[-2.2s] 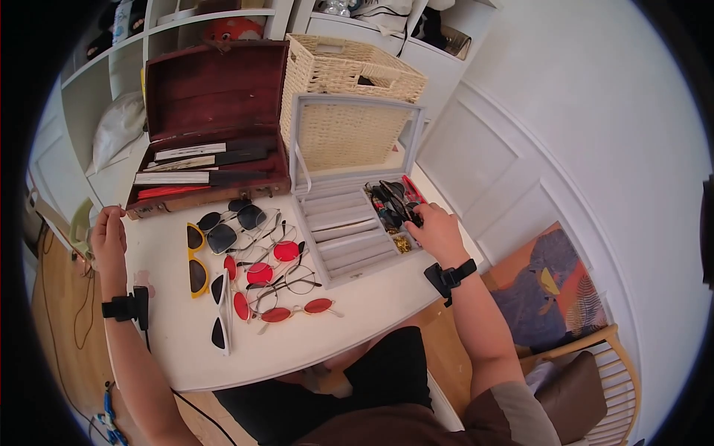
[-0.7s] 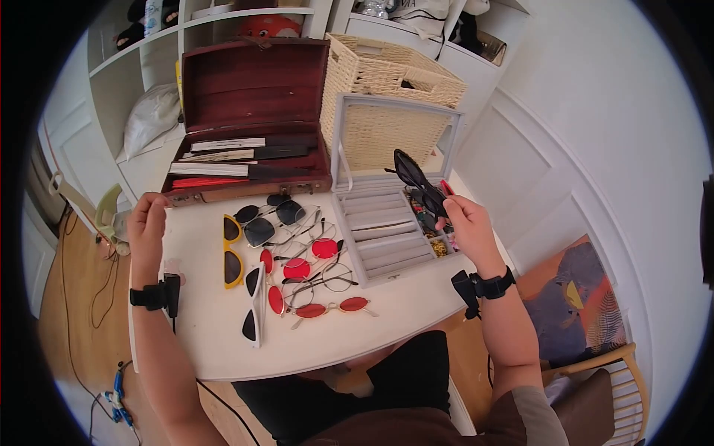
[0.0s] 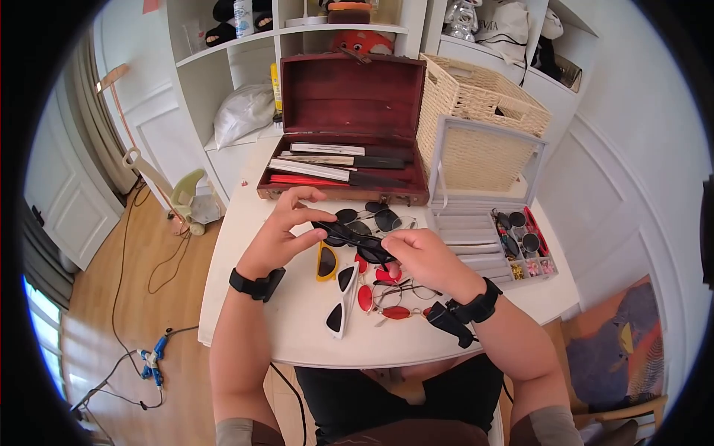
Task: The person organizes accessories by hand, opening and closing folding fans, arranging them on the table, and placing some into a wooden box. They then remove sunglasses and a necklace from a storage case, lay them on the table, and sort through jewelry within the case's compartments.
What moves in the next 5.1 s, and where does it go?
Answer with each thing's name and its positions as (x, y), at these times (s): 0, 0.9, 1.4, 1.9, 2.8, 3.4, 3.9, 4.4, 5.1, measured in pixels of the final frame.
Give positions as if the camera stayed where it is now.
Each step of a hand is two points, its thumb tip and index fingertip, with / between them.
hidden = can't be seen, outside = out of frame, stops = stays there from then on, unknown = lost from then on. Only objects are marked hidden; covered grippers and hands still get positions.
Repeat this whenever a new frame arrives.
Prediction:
black plastic sunglasses: (355, 241) (293, 209) (295, 218) (315, 225) (316, 234) stops
left hand: (321, 236)/(331, 219) (284, 217)/(277, 211) (291, 228)/(286, 223) (311, 248)/(303, 240) (315, 228)/(315, 216) (308, 230)/(315, 218) stops
right hand: (384, 240)/(382, 257) (514, 286)/(510, 287) (514, 291)/(510, 291) (509, 296)/(508, 294) (508, 296)/(507, 296) (507, 296)/(508, 295) (546, 269)/(548, 262) (543, 245)/(546, 247) (555, 244)/(552, 242)

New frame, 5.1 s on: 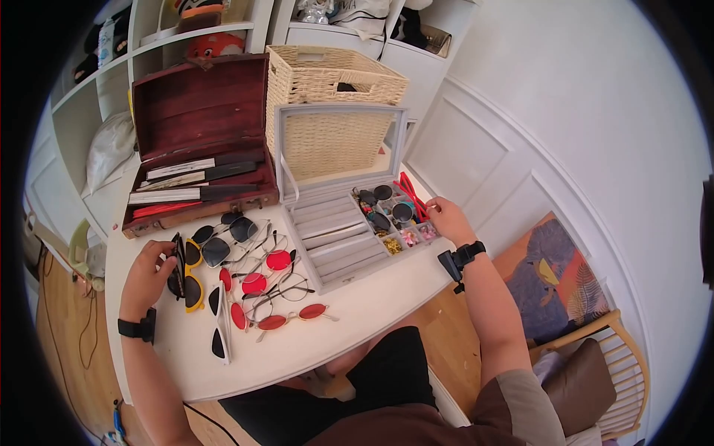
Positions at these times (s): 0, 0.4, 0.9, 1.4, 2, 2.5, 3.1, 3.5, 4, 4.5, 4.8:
red cat-eye sunglasses: (413, 196) (413, 197) (416, 193) (412, 187) (363, 289) stops
small round dark sunglasses: (393, 202) (393, 202) (393, 202) (393, 202) (393, 202) (393, 202) (393, 202) (393, 202) (392, 202) (398, 199) (412, 188)
right hand: (432, 208)/(428, 206) (429, 205)/(425, 201) (429, 201)/(431, 201) (436, 209)/(438, 202) (395, 291)/(391, 285) (388, 291)/(385, 284) (389, 294)/(387, 289) (392, 295)/(389, 288) (401, 200)/(404, 196) (396, 198)/(402, 198) (412, 191)/(414, 194)

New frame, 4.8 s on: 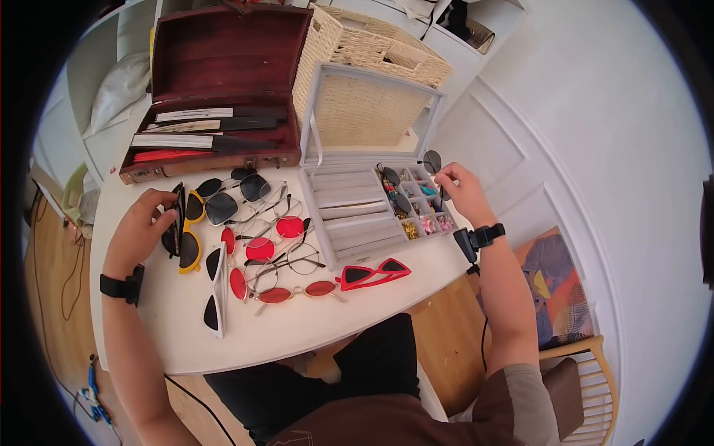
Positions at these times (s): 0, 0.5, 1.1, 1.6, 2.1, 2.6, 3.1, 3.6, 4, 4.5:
small round dark sunglasses: (438, 175) (432, 257) (427, 258) stops
large round dark sunglasses: (395, 191) (395, 191) (395, 191) (392, 186) (391, 186) (417, 170) (484, 209) (461, 235) (442, 227) (394, 240)
right hand: (440, 178)/(441, 181) (436, 264)/(437, 260) (436, 248)/(437, 240) (391, 191)/(399, 192) (390, 197)/(397, 198) (424, 189)/(428, 187) (485, 221)/(489, 220) (469, 246)/(473, 244) (453, 249)/(458, 247) (387, 284)/(393, 274)

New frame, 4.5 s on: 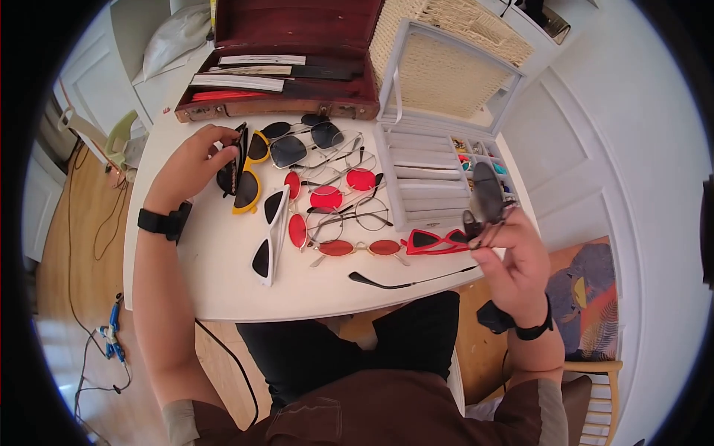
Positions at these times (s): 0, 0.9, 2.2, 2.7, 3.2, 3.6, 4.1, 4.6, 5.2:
large round dark sunglasses: (482, 206) (349, 269) stops
left hand: (232, 152)/(233, 136) (233, 150)/(233, 137) (232, 151)/(238, 135) (250, 176)/(254, 139) (250, 170)/(251, 136) (248, 170)/(249, 139) (245, 165)/(247, 137) (215, 120)/(217, 118) (513, 402)/(546, 378)
right hand: (468, 252)/(477, 241) (369, 293)/(365, 282) (483, 236)/(486, 228) (483, 236)/(486, 228) unknown

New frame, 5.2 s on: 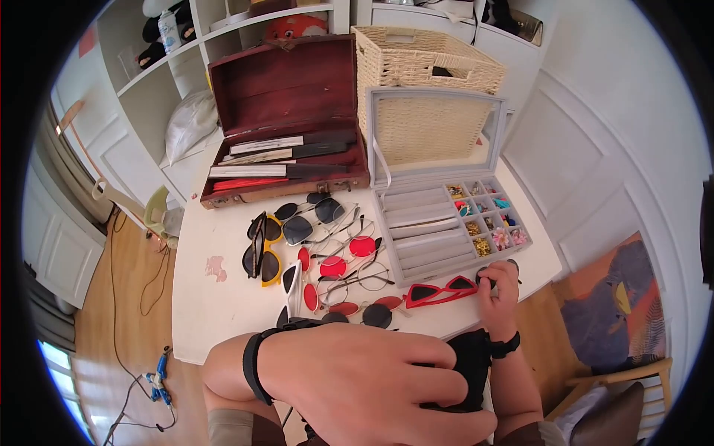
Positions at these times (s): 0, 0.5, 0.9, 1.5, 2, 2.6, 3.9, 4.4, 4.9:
left hand: (427, 439)/(464, 424) (452, 437)/(467, 441) (467, 438)/(476, 422) (451, 435)/(461, 408) (206, 184)/(208, 171) (180, 198)/(180, 194) stops
right hand: (484, 280)/(485, 274) (484, 280)/(485, 275) (484, 280)/(484, 275) (482, 279)/(483, 274) (482, 280)/(485, 275) (483, 278)/(484, 272) (505, 229)/(497, 217) (484, 248)/(486, 242) (495, 227)/(498, 228)

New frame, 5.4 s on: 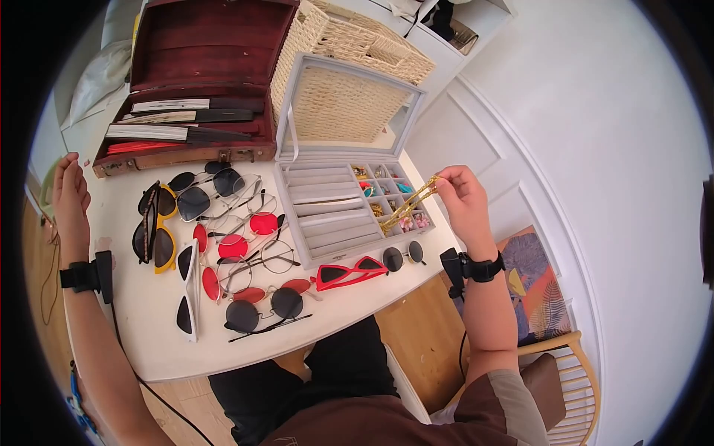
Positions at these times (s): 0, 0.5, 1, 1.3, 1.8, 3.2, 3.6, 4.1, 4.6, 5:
gold chain necklace: (411, 204) (425, 197) (433, 189) (445, 187) (446, 187) (423, 197) (371, 184) (312, 180) (291, 180) (299, 184)
right hand: (436, 181)/(437, 179) (465, 164)/(460, 157) (471, 169)/(474, 141) (486, 158)/(500, 135) (479, 165)/(485, 133) (413, 196)/(436, 170) (364, 190)/(377, 167) (312, 209)/(312, 199) (306, 202)/(278, 191) (296, 204)/(298, 194)

